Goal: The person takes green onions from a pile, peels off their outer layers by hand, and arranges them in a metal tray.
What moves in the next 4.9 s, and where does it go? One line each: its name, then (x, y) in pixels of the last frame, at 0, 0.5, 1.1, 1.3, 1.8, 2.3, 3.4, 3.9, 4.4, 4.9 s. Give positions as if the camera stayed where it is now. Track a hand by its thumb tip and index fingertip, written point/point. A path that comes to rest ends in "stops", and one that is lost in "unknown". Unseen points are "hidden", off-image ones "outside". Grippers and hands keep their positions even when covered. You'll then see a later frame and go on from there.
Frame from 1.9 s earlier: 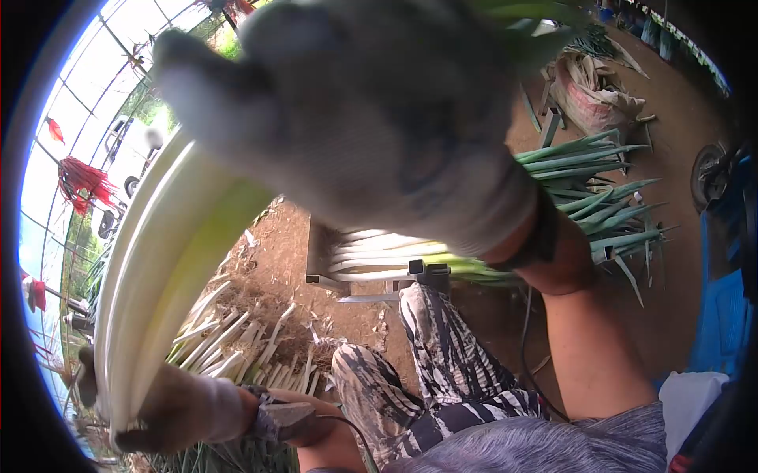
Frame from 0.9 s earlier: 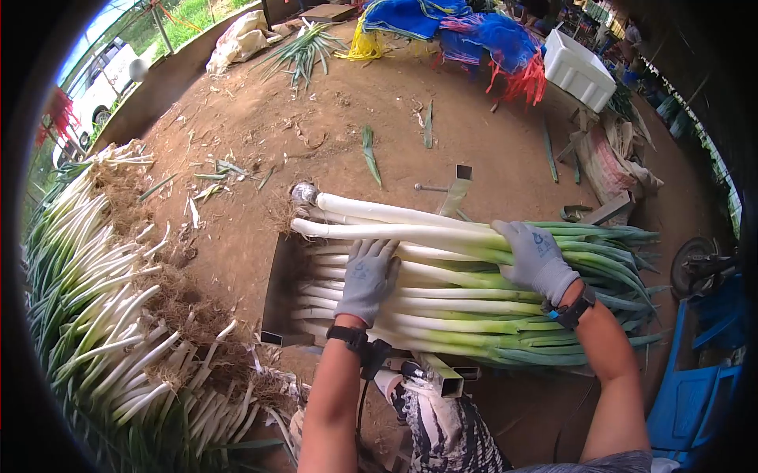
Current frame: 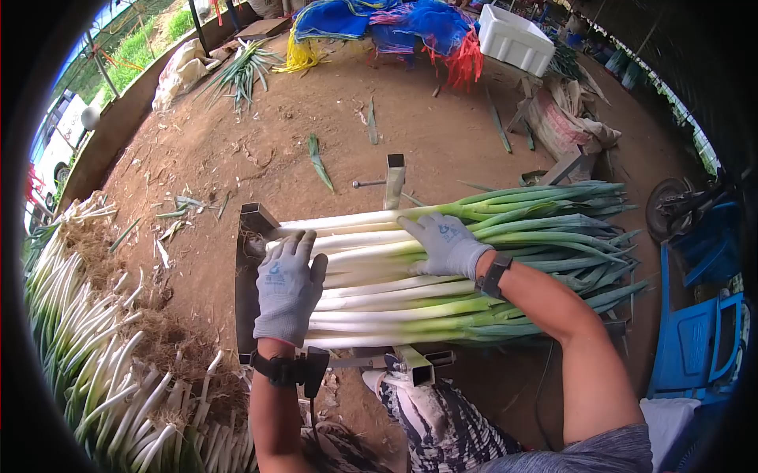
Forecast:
bunch of green onions: (420, 239) (424, 238) (433, 214) (426, 216) (430, 204) (423, 214) (412, 217) stops
bunch of green onions: hidden hidden hidden hidden hidden hidden (301, 472) (301, 472) outside outside
left hand: (322, 267)/(312, 252) (327, 282)/(324, 252) (324, 248)/(299, 217) (322, 241)/(301, 216) (322, 243)/(306, 229) (323, 237)/(300, 224) outside/(284, 470) (323, 451)/(313, 442) outside (283, 433)/(278, 434)
right hand: (414, 261)/(408, 224) (446, 250)/(448, 239) (441, 210)/(431, 188) (440, 217)/(420, 190) (481, 210)/(472, 182) (449, 214)/(445, 192) (448, 240)/(443, 228) (406, 239)/(400, 223) (386, 352)/(391, 330) (397, 334)/(402, 321)

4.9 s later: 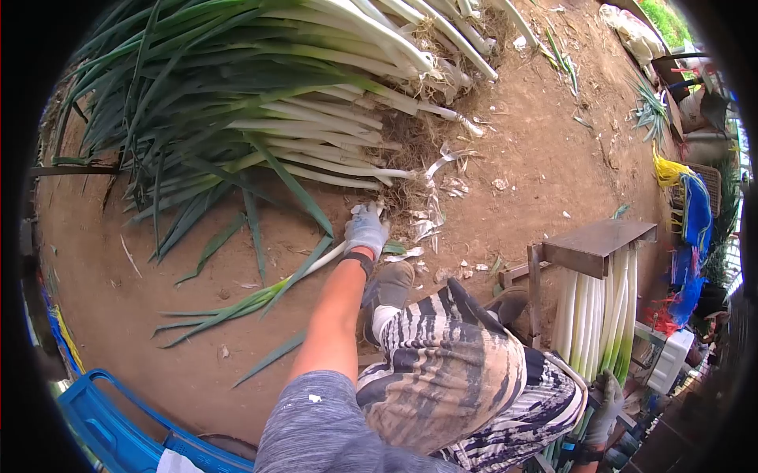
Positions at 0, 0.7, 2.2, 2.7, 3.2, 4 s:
bunch of green onions: (296, 277) (283, 187) (297, 268) hidden outside outside
left hand: (386, 222)/(373, 209) (359, 185)/(361, 158) (395, 315)/(406, 290) unknown
right hand: (612, 379)/(605, 372) (612, 380)/(606, 375) (610, 375)/(605, 368) outside/(627, 464) unknown

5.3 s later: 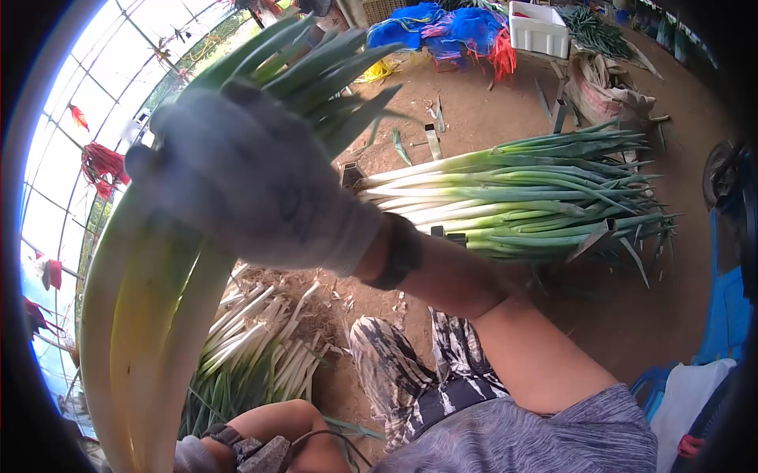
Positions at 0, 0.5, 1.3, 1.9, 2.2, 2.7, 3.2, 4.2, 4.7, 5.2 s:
bunch of green onions: (178, 231) (469, 163) (456, 173) (466, 176) stops
bunch of green onions: hidden hidden hidden hidden hidden hidden hidden (204, 340) (204, 340) (204, 318)
right hand: (185, 192)/(142, 156) (480, 185)/(478, 155) (453, 197)/(447, 173) (447, 184)/(450, 181) (409, 190)/(417, 182) (390, 213)/(382, 202) (412, 241)/(414, 235) (417, 237)/(421, 228) (409, 237)/(416, 228) (403, 236)/(411, 227)

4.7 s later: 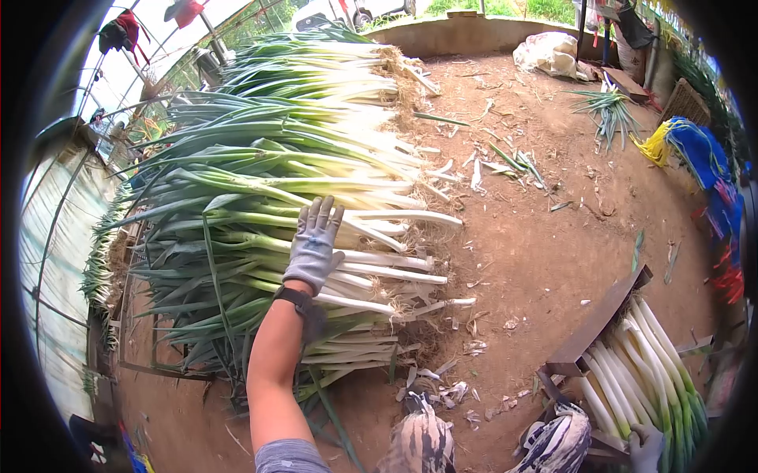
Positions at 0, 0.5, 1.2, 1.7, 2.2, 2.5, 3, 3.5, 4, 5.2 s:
bunch of green onions: (284, 219) (315, 217) outside hidden hidden hidden hidden hidden hidden hidden
left hand: (342, 255)/(340, 208) (344, 235)/(347, 227) outside unknown
right hand: (632, 436)/(638, 426) (634, 435)/(640, 426) (633, 434)/(636, 424) outside unknown

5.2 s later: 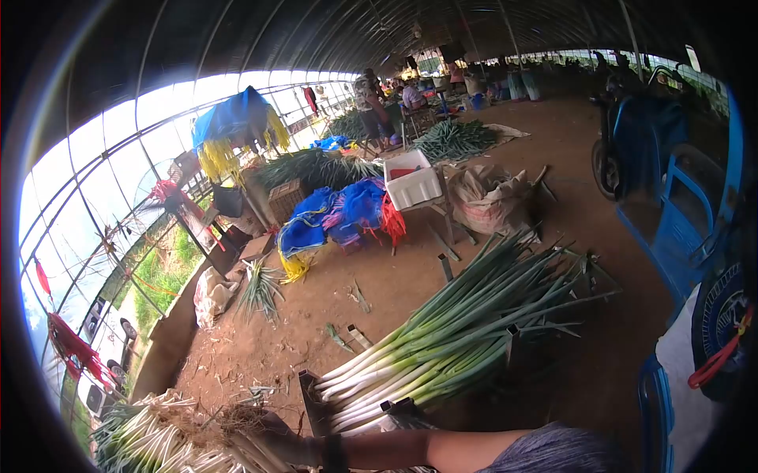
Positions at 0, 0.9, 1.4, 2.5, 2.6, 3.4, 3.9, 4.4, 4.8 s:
bunch of green onions: (255, 455) outside outside outside (220, 455) (415, 373) (400, 376) (414, 374) (393, 387)
left hand: outside/(297, 472) outside outside unknown
right hand: (256, 441)/(250, 448) (204, 409)/(198, 404) (240, 443)/(221, 425) (217, 472)/(198, 434) (215, 437)/(191, 414) (433, 384)/(417, 365) (428, 384)/(414, 369) (431, 380)/(417, 368) (420, 378)/(402, 365)

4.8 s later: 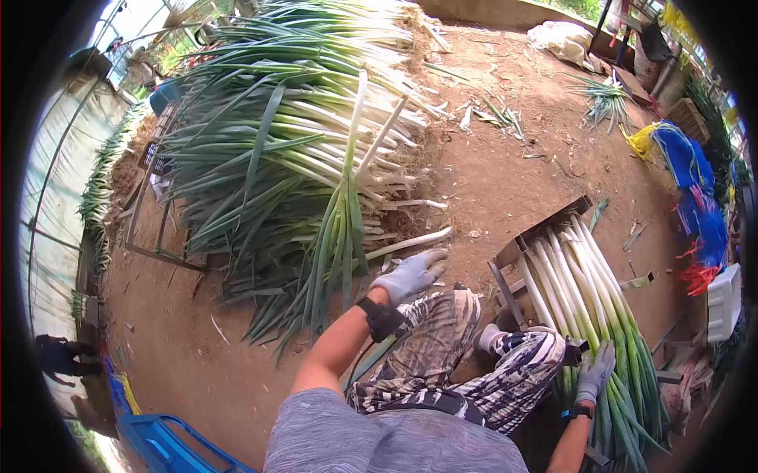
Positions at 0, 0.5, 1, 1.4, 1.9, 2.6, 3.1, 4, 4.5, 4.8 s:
bunch of green onions: (347, 189) (346, 192) (365, 212) (375, 258) (378, 271) (384, 268) (359, 304) (342, 333) (334, 303) (342, 313)
left hand: (445, 267)/(445, 255) (350, 197)/(333, 185) (368, 213)/(364, 200) (379, 258)/(379, 250) (379, 264)/(379, 249) (383, 270)/(384, 259) (353, 345)/(374, 323) (349, 362)/(360, 339) (344, 326)/(335, 308) (347, 343)/(337, 324)
right hand: (589, 360)/(607, 341) (590, 327)/(586, 323) (592, 331)/(589, 330) (590, 328)/(588, 328) (593, 332)/(590, 334) (590, 332)/(590, 334) (450, 276)/(447, 252) (439, 273)/(431, 254) (383, 253)/(390, 238) (537, 87)/(529, 88)

